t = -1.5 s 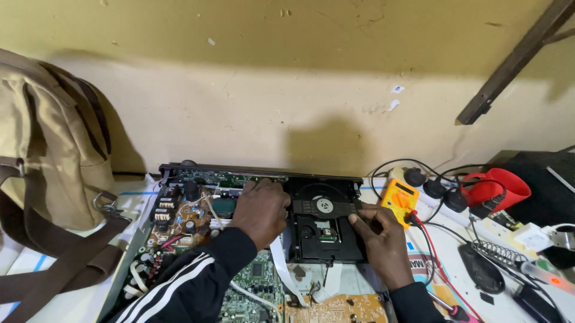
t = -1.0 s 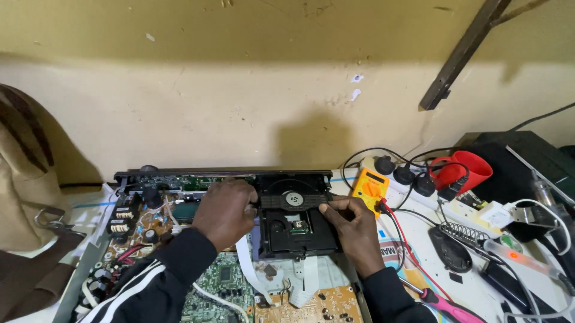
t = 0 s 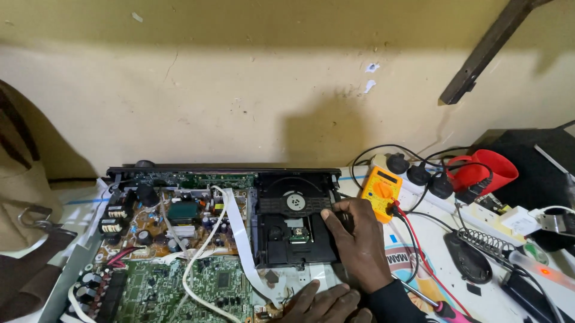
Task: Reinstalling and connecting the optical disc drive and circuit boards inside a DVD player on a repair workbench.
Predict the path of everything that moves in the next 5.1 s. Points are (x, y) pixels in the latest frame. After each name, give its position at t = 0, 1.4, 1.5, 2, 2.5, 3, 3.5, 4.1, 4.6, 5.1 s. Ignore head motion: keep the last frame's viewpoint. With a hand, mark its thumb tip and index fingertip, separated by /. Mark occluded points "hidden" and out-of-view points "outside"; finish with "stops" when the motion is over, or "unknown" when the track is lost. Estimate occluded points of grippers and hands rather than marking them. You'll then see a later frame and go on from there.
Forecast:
black optical disc drive: (296, 221) (298, 217) (298, 218) (299, 216) (299, 219) (294, 223) (295, 224) (299, 223) (307, 226) (314, 233)
left hand: outside/(366, 309) (355, 302)/(345, 289) (356, 305)/(347, 290) (334, 271)/(322, 245) (280, 218)/(260, 193) (274, 219)/(263, 194) (275, 218)/(263, 200) (280, 220)/(263, 185) (273, 202)/(271, 171) (299, 203)/(301, 182)
right hand: (326, 212)/(334, 212) (329, 209)/(337, 206) (329, 208)/(335, 206) (330, 209)/(332, 212) (331, 210)/(336, 206) (327, 218)/(337, 216) (327, 220)/(337, 214) (325, 218)/(335, 197) (333, 227)/(353, 206) (331, 223)/(330, 179)

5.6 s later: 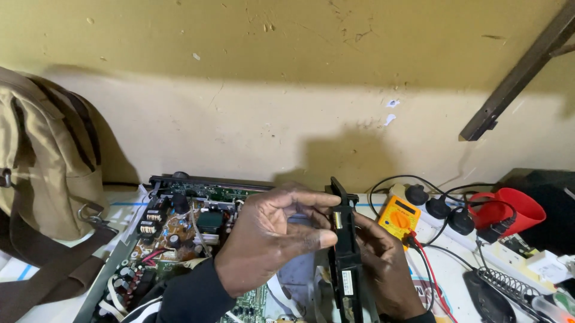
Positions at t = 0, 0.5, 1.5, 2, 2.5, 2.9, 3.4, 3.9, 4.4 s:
black optical disc drive: (344, 256) (349, 256) (373, 256) (369, 255) (350, 256) (338, 250) (317, 244) (316, 252) (317, 243)
left hand: (333, 243)/(338, 203) (338, 250)/(339, 206) (372, 272)/(366, 268) (368, 276)/(359, 278) (328, 243)/(324, 240) (299, 213)/(314, 222) (298, 228)/(280, 206) (300, 238)/(279, 236) (294, 239)/(285, 203)
right hand: (347, 242)/(342, 213) (346, 245)/(342, 216) (372, 232)/(359, 209) (369, 230)/(359, 216) (359, 252)/(367, 221) (354, 243)/(366, 218) (346, 245)/(345, 227) (345, 255)/(343, 237) (345, 243)/(344, 224)

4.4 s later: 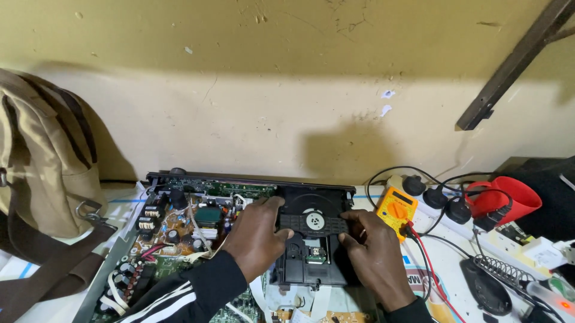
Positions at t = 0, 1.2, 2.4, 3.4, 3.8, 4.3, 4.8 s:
left hand: (291, 234)/(282, 198) (288, 226)/(280, 213) (282, 225)/(281, 224) (281, 224)/(279, 225) (269, 225)/(277, 223) (275, 224)/(278, 222) (281, 222)/(277, 218)
right hand: (342, 237)/(341, 218) (341, 227)/(354, 222) (348, 233)/(350, 227) (346, 234)/(348, 230) (344, 235)/(345, 233) (343, 234)/(345, 234) outside

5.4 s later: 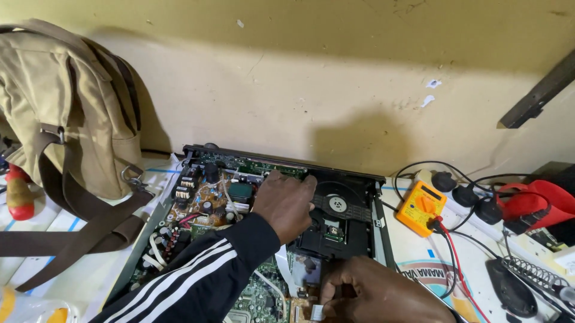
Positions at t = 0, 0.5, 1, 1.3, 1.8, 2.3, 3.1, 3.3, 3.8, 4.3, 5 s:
short wide white ribbon cable: (317, 312) (327, 287) (333, 266) (313, 276) (301, 268) (303, 268) (311, 285) (314, 290) (325, 302) (308, 302) (306, 309)
long white ribbon cable: (283, 264) (283, 264) (247, 242) (265, 249) (252, 247) stops
left hand: (309, 206)/(308, 194) (309, 205)/(305, 205) (274, 215)/(301, 200) (279, 219)/(307, 200) (291, 241)/(314, 197) (278, 228)/(315, 198) (283, 229)/(316, 196) (290, 231)/(316, 196) (291, 231)/(315, 197) (286, 238)/(314, 199) (280, 230)/(310, 197)
right hand: (330, 314)/(324, 317) (339, 288)/(341, 292) (335, 262)/(347, 271) (320, 274)/(326, 280) (301, 263)/(295, 263) (295, 275)/(298, 270) (298, 301)/(300, 299) (301, 305)/(304, 303) (317, 321)/(316, 315) (298, 314)/(296, 313) (307, 300)/(309, 290)

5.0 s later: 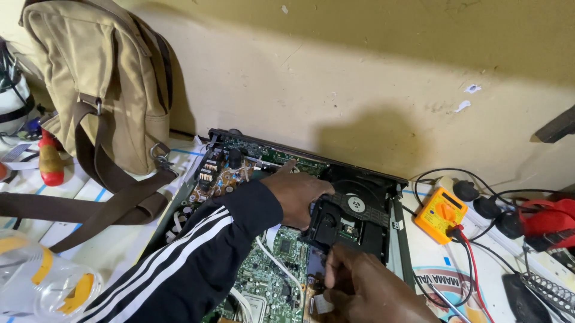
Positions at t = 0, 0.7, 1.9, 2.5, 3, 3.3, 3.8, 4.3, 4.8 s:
black optical disc drive: (352, 219) (360, 217) (373, 222) (373, 222) (373, 222) (373, 222) (372, 222) (369, 219) (370, 217)
short wide white ribbon cable: (323, 303) hidden hidden (354, 275) (359, 279) (348, 274) (350, 269) (354, 266) (355, 266)
left hand: (303, 223)/(333, 192) (329, 259)/(337, 196) (386, 302)/(363, 267) (333, 269)/(332, 271) (332, 269)/(349, 265) (336, 272)/(344, 258) (330, 255)/(344, 239) (329, 249)/(342, 236) (338, 250)/(351, 228)
right hand: (328, 294)/(331, 285) (383, 267)/(384, 261) (400, 289)/(415, 266) (401, 281)/(416, 274) (387, 282)/(390, 247) (364, 282)/(381, 252) (356, 265)/(370, 235) (372, 264)/(371, 240) (372, 263)/(371, 237)

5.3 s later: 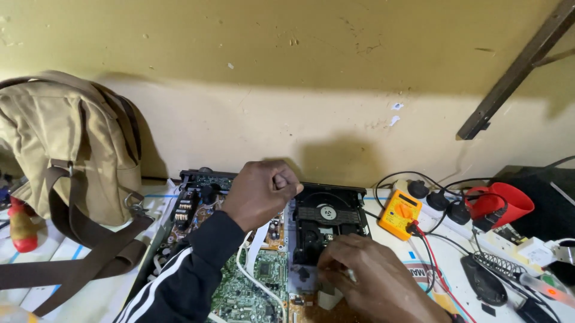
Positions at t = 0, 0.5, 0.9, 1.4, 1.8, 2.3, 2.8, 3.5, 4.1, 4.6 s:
long white ribbon cable: (257, 245) (257, 245) (257, 245) (257, 245) (257, 245) (257, 245) (257, 245) (257, 245) (257, 245) (251, 235)
thin strip of tape: hidden hidden hidden (300, 272) (302, 270) (304, 284) (323, 288) (326, 284) (175, 200) hidden
left hand: (293, 184)/(294, 191) (298, 171)/(293, 178) (270, 221)/(275, 222) (302, 285)/(313, 268) (290, 265)/(287, 274) (294, 281)/(305, 266) (327, 289)/(329, 297) (320, 282)/(315, 290) (151, 162)/(119, 116) (247, 255)/(257, 204)
right hand: (325, 274)/(323, 273) outside outside (311, 285)/(315, 281) (313, 296)/(327, 283) (310, 299)/(311, 298) (333, 286)/(327, 289) (334, 285)/(336, 292) (336, 283)/(335, 285) (323, 290)/(325, 301)

